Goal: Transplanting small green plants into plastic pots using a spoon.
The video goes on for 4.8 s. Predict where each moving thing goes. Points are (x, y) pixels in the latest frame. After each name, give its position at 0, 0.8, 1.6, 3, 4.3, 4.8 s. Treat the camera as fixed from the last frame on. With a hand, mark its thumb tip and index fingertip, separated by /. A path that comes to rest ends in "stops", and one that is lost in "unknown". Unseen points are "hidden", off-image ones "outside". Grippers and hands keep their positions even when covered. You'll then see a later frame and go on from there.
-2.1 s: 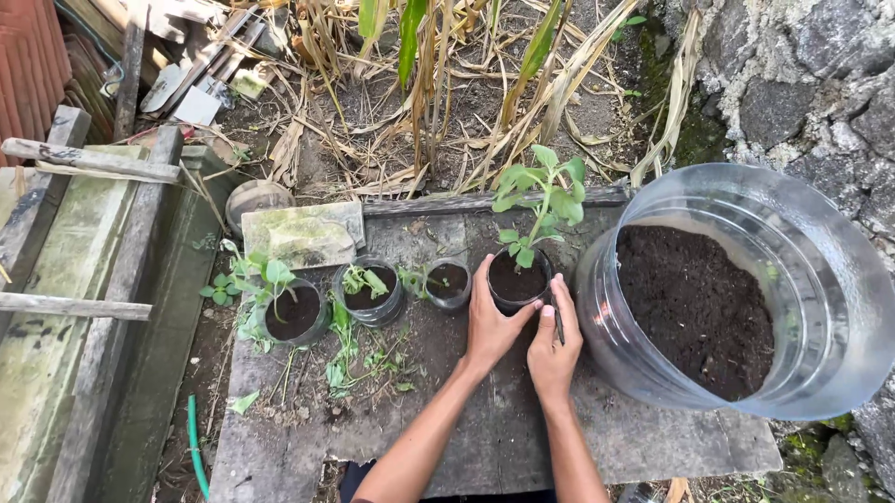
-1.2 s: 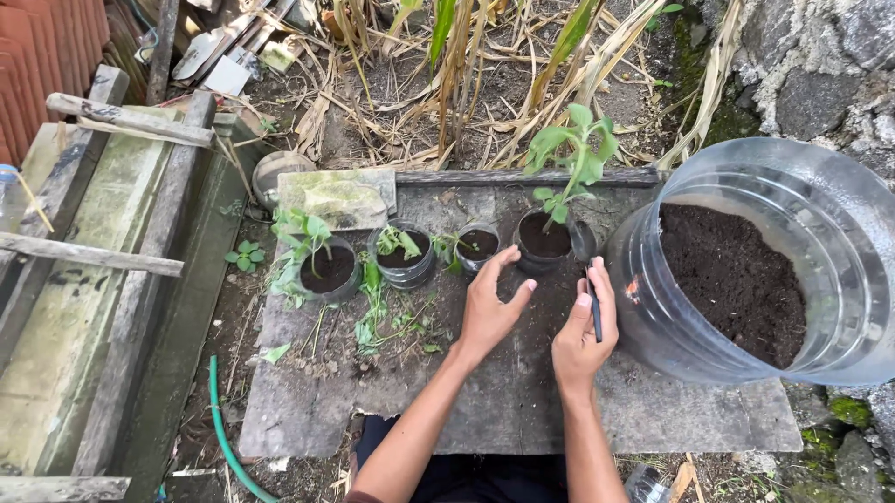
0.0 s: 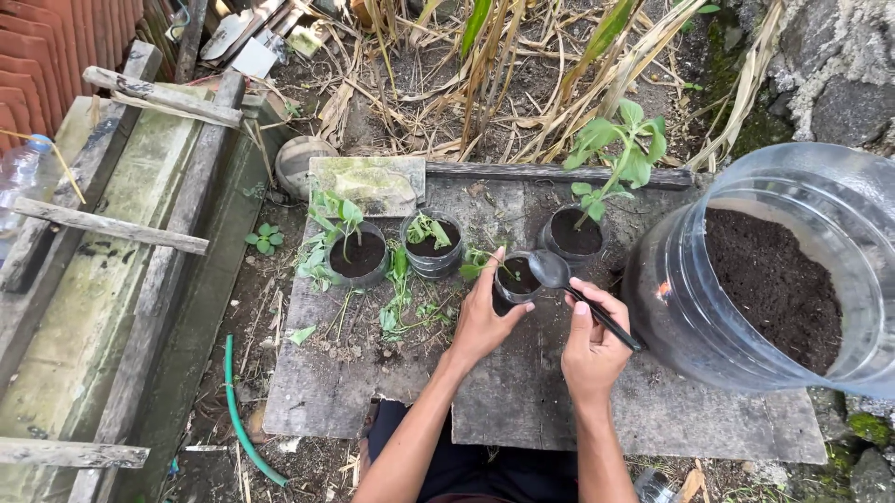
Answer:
black spoon: (582, 296) (553, 300) (553, 311) (561, 291) (557, 293) (565, 301)
small plastic pot with thin seedling: (516, 279) (522, 293) (530, 297) (517, 296) (524, 290) (522, 290)
left hand: (531, 308)/(496, 246) (533, 321)/(508, 254) (540, 319)/(517, 255) (532, 321)/(510, 260) stops
right hand: (580, 304)/(587, 290) (562, 303)/(554, 289) (551, 314)/(551, 304) (559, 292)/(551, 290) (562, 299)/(554, 291) (562, 299)/(555, 292)

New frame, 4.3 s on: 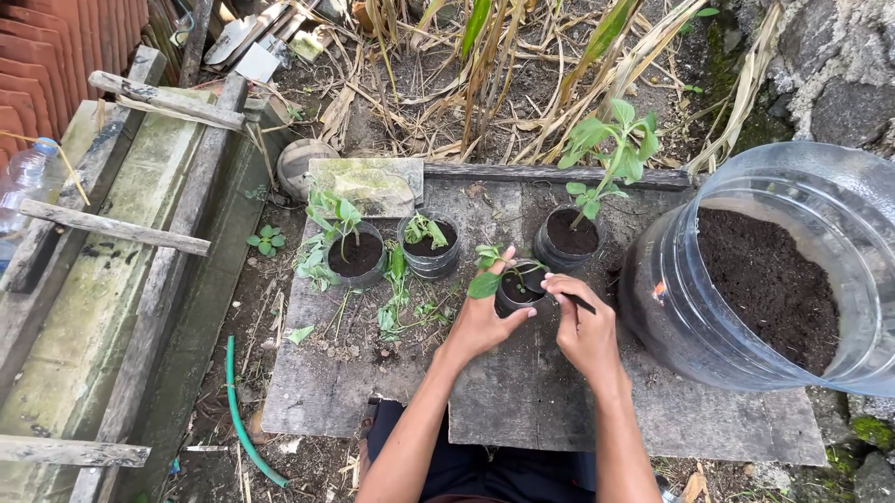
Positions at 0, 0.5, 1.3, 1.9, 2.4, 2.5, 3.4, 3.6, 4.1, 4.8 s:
black spoon: (557, 289) (565, 297) (556, 298) (567, 293) (556, 292) (556, 292) (573, 312) (557, 312) (548, 305) (543, 294)
left hand: (534, 316)/(509, 246) (533, 316)/(509, 251) (535, 311)/(479, 254) (535, 307)/(502, 264) (527, 311)/(515, 253) (526, 315)/(521, 252) (525, 323)/(513, 262) (532, 321)/(507, 268) (534, 320)/(513, 258) (533, 317)/(513, 259)
right hand: (561, 295)/(553, 287) (561, 295)/(554, 288) (555, 300)/(549, 289) (564, 293)/(558, 283) (555, 295)/(547, 285) (555, 296)/(545, 285) (569, 309)/(566, 299) (555, 311)/(551, 304) (545, 302)/(539, 296) (537, 292)/(533, 291)

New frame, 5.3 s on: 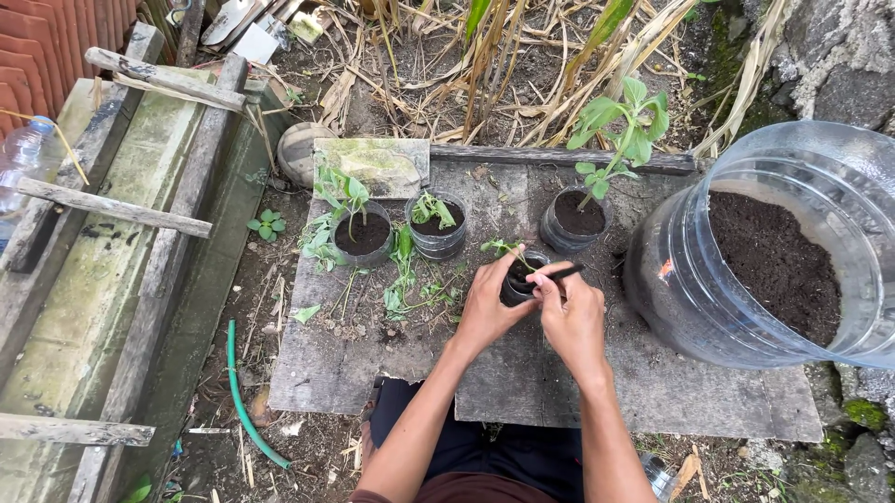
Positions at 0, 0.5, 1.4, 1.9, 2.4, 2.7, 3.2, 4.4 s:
black spoon: (548, 278) (557, 296) (555, 283) (562, 298) (568, 296) (581, 298) (569, 286) (562, 283)
left hand: (539, 302)/(518, 245) (533, 317)/(520, 252) (538, 318)/(521, 252) (541, 319)/(521, 253) (539, 321)/(521, 254) (535, 314)/(512, 243) (534, 311)/(518, 246) (541, 312)/(513, 253)
right hand: (541, 275)/(537, 273) (551, 292)/(548, 284) (550, 281)/(544, 281) (553, 293)/(549, 286) (566, 292)/(556, 285) (586, 299)/(586, 287) (563, 286)/(556, 275) (561, 284)/(555, 280)

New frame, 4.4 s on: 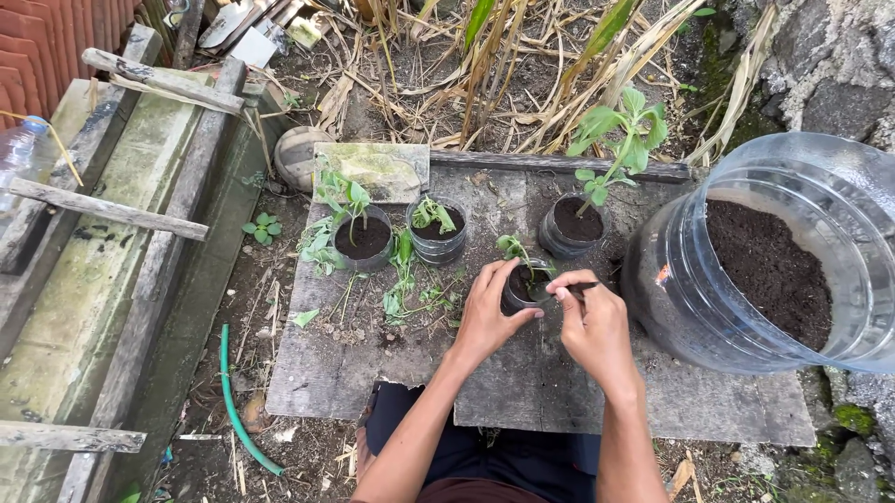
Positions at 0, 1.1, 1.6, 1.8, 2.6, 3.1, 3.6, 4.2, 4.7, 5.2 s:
black spoon: (564, 288) (606, 297) (589, 295) (569, 289) (547, 268) (535, 236) (542, 234) (510, 249) (482, 236) (500, 250)
small plastic pot with thin seedling: (527, 286) (527, 286) (517, 280) (517, 279) (509, 254) (506, 213) stops
ribbed plastic pot with wilted seedling: (438, 231) (438, 231) (438, 231) (438, 231) (438, 231) (438, 231) (438, 231) (438, 231) (445, 233) (461, 242)
left hand: (541, 316)/(514, 258) (541, 314)/(514, 254) (531, 304)/(501, 249) (525, 297)/(495, 252) (479, 262)/(482, 241) (490, 234)/(481, 212) (505, 247)/(482, 216) (432, 255)/(423, 240) (421, 246)/(414, 229) (435, 253)/(429, 231)
right hand: (562, 289)/(557, 285) (602, 296)/(591, 289) (583, 303)/(582, 291) (564, 301)/(560, 288) (537, 282)/(532, 263) (527, 243)/(530, 222) (534, 245)/(537, 222) (508, 264)/(508, 233) (469, 253)/(474, 225) (491, 259)/(493, 231)

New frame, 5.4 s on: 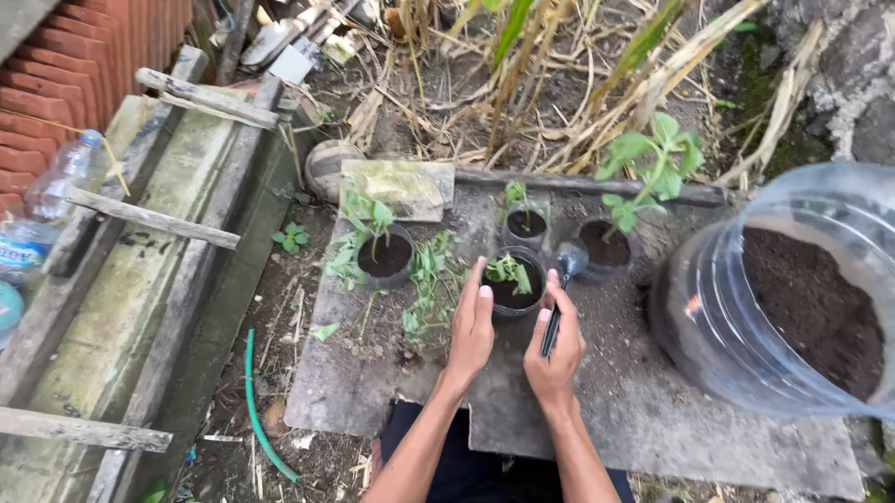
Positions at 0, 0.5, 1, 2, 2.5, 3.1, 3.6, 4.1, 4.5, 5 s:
black spoon: (559, 300) (621, 334) (628, 336) (608, 330) (614, 335) (619, 335) (623, 343) (594, 326) (609, 344) (581, 335)
ribbed plastic pot with wilted seedling: (512, 282) (558, 317) (559, 316) (563, 317) (563, 317) (561, 321) (562, 321) (557, 322) stops
left hand: (483, 289)/(480, 261) (532, 314)/(530, 279) (553, 317)/(554, 301) (554, 318)/(555, 296) (568, 352)/(545, 275) (564, 321)/(567, 295) (558, 304)/(564, 291) (556, 304)/(555, 275) (540, 348)/(548, 284) (544, 350)/(547, 290)
right hand: (547, 309)/(553, 282) (611, 343)/(610, 316) (621, 335)/(621, 322) (602, 328)/(597, 320) (606, 329)/(605, 320) (610, 331)/(611, 321) (620, 339)/(616, 334) (592, 323)/(594, 319) (600, 338)/(598, 334) (567, 340)/(567, 333)

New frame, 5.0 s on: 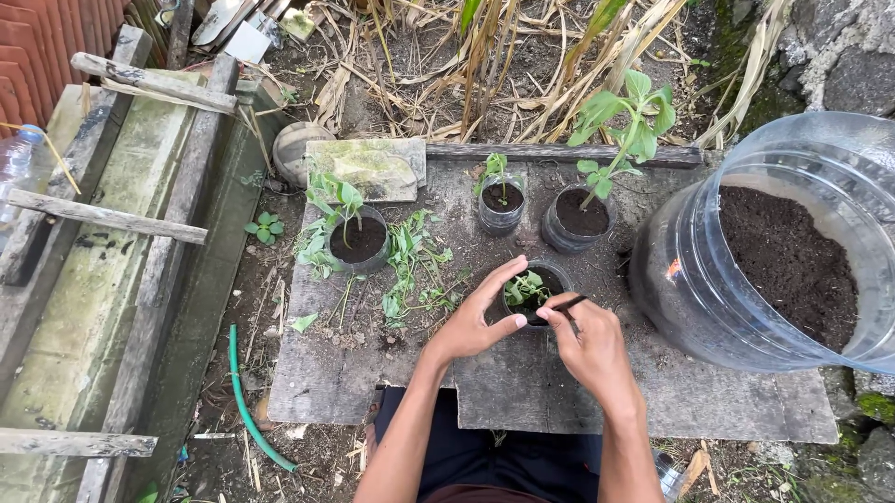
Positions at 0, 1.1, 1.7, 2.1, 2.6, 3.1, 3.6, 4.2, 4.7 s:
black spoon: (561, 306) (606, 292) (600, 287) (583, 286) (598, 288) (580, 293) (603, 297) (583, 306) (610, 311)
left hand: (525, 323)/(526, 263) (533, 323)/(522, 245) (547, 327)/(539, 283) (542, 329)/(536, 293) (529, 328)/(531, 294) (547, 336)/(534, 291) (524, 334)/(512, 261) (529, 333)/(519, 252) (541, 339)/(535, 256)
right hand: (548, 312)/(547, 305) (602, 293)/(597, 281) (585, 286)/(579, 278) (571, 285)/(563, 279) (584, 287)/(577, 278) (567, 293)/(556, 281) (598, 298)/(596, 286) (578, 306)/(571, 292) (607, 305)/(605, 300)

